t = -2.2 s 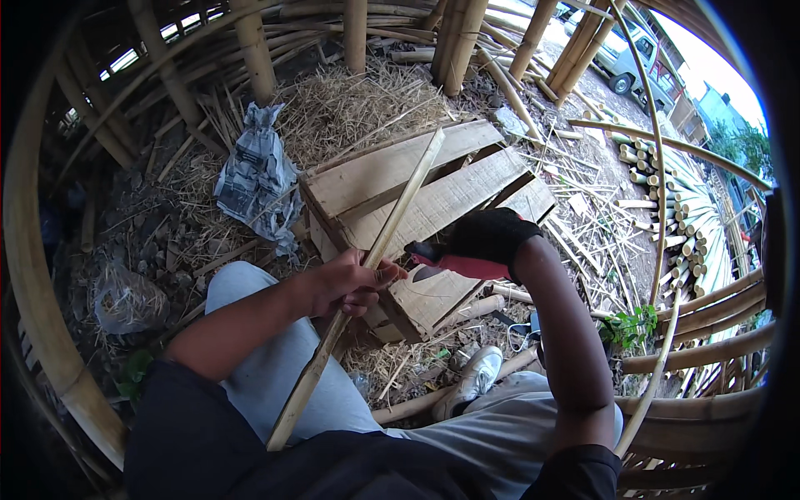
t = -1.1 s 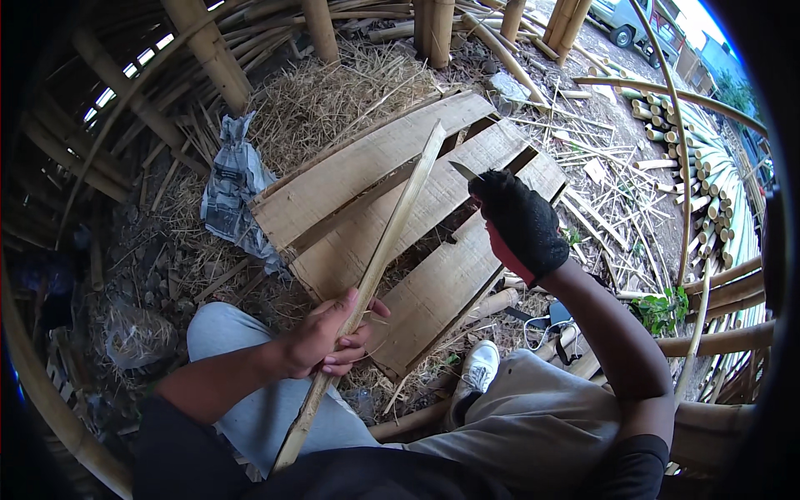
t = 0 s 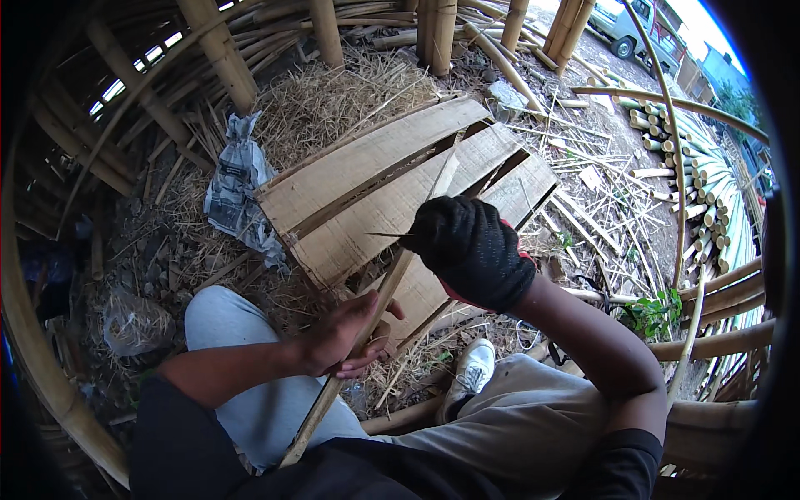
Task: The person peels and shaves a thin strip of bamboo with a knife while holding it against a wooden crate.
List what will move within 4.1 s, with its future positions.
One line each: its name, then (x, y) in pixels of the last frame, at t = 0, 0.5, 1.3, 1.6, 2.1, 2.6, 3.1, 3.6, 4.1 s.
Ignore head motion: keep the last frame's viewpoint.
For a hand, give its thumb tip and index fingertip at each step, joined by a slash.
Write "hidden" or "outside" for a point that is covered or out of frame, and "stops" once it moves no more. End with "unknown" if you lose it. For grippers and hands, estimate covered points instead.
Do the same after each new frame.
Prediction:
thin pointed bamboo strip: (386, 290) (389, 282) (358, 273) (361, 274) (370, 280) (362, 279) (356, 281) (346, 280) (357, 292)
small knife: (408, 236) (431, 225) (449, 215) (474, 185) (401, 213) (493, 161) (378, 239) (489, 159) (422, 171)
left hand: (374, 287)/(403, 320) (376, 293)/(397, 309) (342, 270)/(371, 298) (350, 272)/(376, 293) (360, 277)/(364, 313) (353, 281)/(358, 318) (343, 282)/(350, 320) (333, 278)/(342, 318) (343, 287)/(349, 329)
right hand: (420, 242)/(422, 230) (454, 238)/(443, 230) (448, 225)/(429, 229) (467, 194)/(452, 196) (419, 219)/(420, 215) (498, 169)/(495, 165) (393, 237)/(399, 234) (493, 163)/(492, 166) (420, 166)/(436, 195)

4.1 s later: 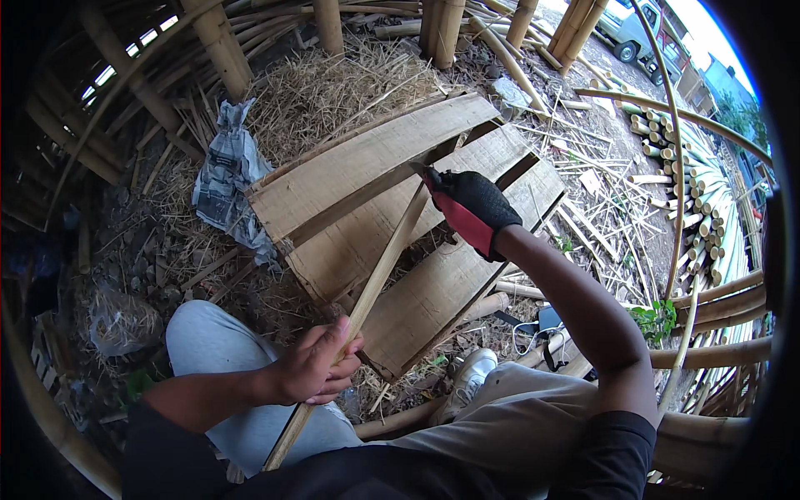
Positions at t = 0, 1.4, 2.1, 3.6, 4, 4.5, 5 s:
thin pointed bamboo strip: (360, 312) (359, 342) (365, 323) (369, 320) (361, 320) stops
small knife: (431, 176) (432, 239) (443, 230) (452, 228) (457, 195) (466, 177) (446, 186)
left hand: (345, 308)/(350, 352) (353, 335)/(350, 376) (352, 321)/(352, 364) (353, 320)/(353, 360) (348, 317)/(348, 357) (348, 318)/(349, 356) (352, 326)/(350, 362)
right hand: (430, 171)/(444, 202) (431, 246)/(443, 262) (439, 239)/(465, 270) (454, 226)/(478, 229) (475, 208)/(495, 213) (473, 189)/(476, 194) (448, 191)/(454, 204)

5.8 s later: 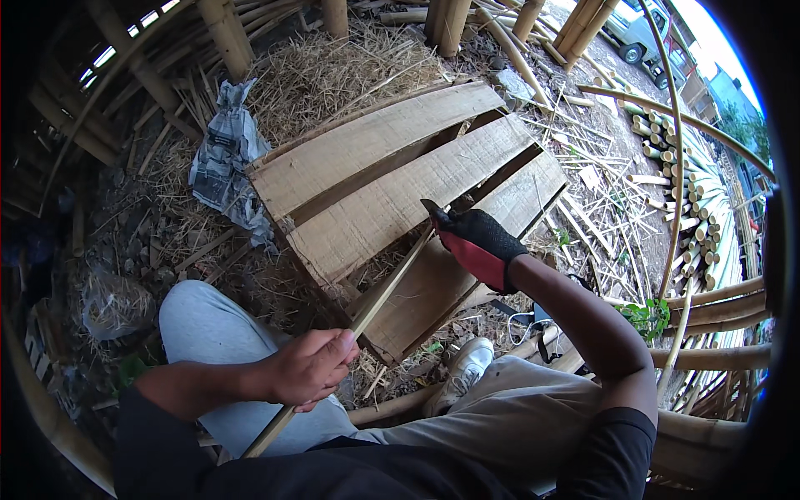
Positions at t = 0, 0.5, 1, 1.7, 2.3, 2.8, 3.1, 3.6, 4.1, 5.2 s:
thin pointed bamboo strip: (355, 331) (362, 323) (383, 326) (412, 301) (410, 306) (411, 312) (408, 311) (398, 306) hidden (401, 308)
small knife: (441, 217) (404, 262) (444, 238) (524, 163) (429, 286) (500, 210) (456, 262) (482, 219) (481, 223) (506, 182)
left hand: (352, 327)/(345, 361) (356, 323)/(350, 356) (374, 324)/(373, 360) (371, 359)/(381, 377) (374, 324)/(375, 362) (373, 329)/(370, 365) (373, 327)/(369, 364) (371, 318)/(369, 354) unknown
right hand: (436, 219)/(443, 229) (405, 269)/(401, 264) (450, 248)/(433, 230) (513, 184)/(511, 180) (446, 292)/(451, 291) (500, 227)/(505, 228) (474, 261)/(472, 260) (491, 223)/(496, 224) (489, 234)/(496, 236) (512, 179)/(517, 185)

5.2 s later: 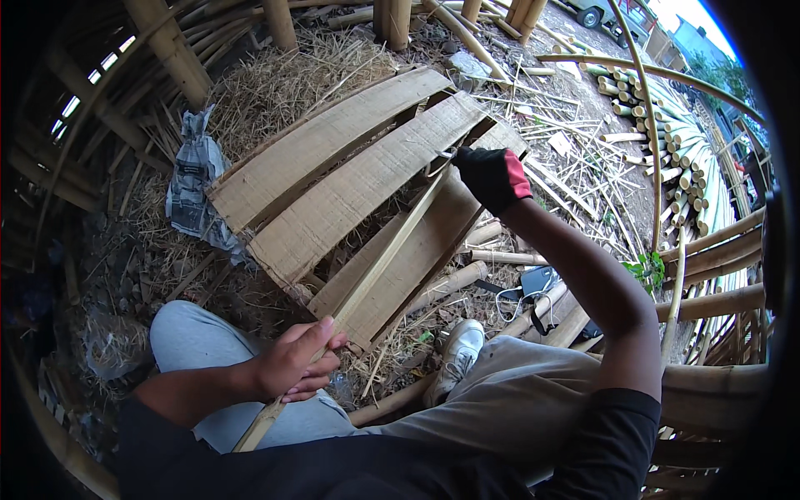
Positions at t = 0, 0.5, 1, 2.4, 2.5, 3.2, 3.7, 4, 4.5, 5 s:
thin pointed bamboo strip: (355, 297) (345, 284) (346, 295) (363, 300) (359, 299) (368, 298) (367, 292) (369, 304) (357, 292) (359, 289)
small knife: (456, 157) (503, 123) (385, 240) (435, 200) (432, 200) (405, 244) (430, 192) (508, 146) (395, 240) (395, 237)
left hand: (330, 311)/(334, 349) (313, 309)/(320, 348) (315, 311)/(321, 348) (330, 317)/(335, 354) (328, 315)/(334, 352) (340, 322)/(341, 357) (336, 319)/(337, 355) (336, 328)/(335, 363) (328, 313)/(331, 351) (327, 311)/(333, 350)
right hand: (461, 153)/(468, 158) (507, 129)/(506, 126) (398, 237)/(402, 239) (445, 203)/(444, 202) (445, 199)/(445, 197) (428, 252)/(426, 242) (447, 183)/(452, 182) (512, 143)/(513, 146) (416, 253)/(414, 236) (412, 237)/(413, 235)

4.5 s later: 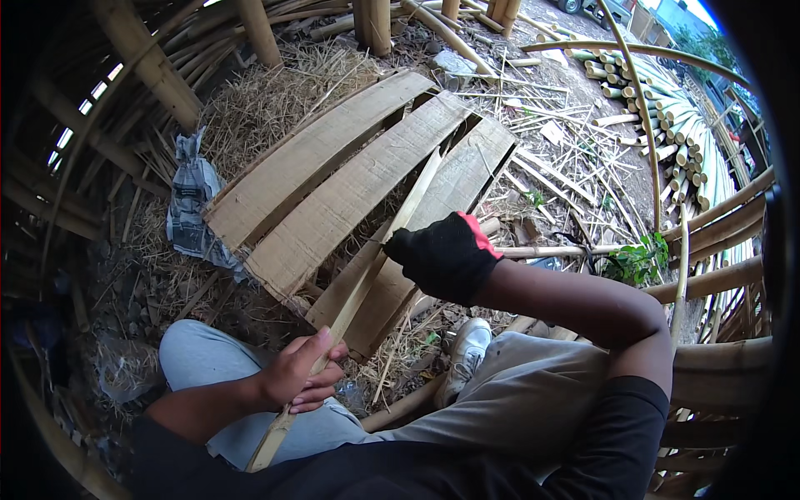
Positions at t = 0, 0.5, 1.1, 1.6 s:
thin pointed bamboo strip: (354, 300) (356, 297) (374, 303) (367, 294)
small knife: (389, 246) (389, 243) (506, 148) (463, 145)
right hand: (410, 257)/(406, 241) (405, 242)/(406, 239) (503, 151)/(504, 152) (475, 148)/(470, 149)

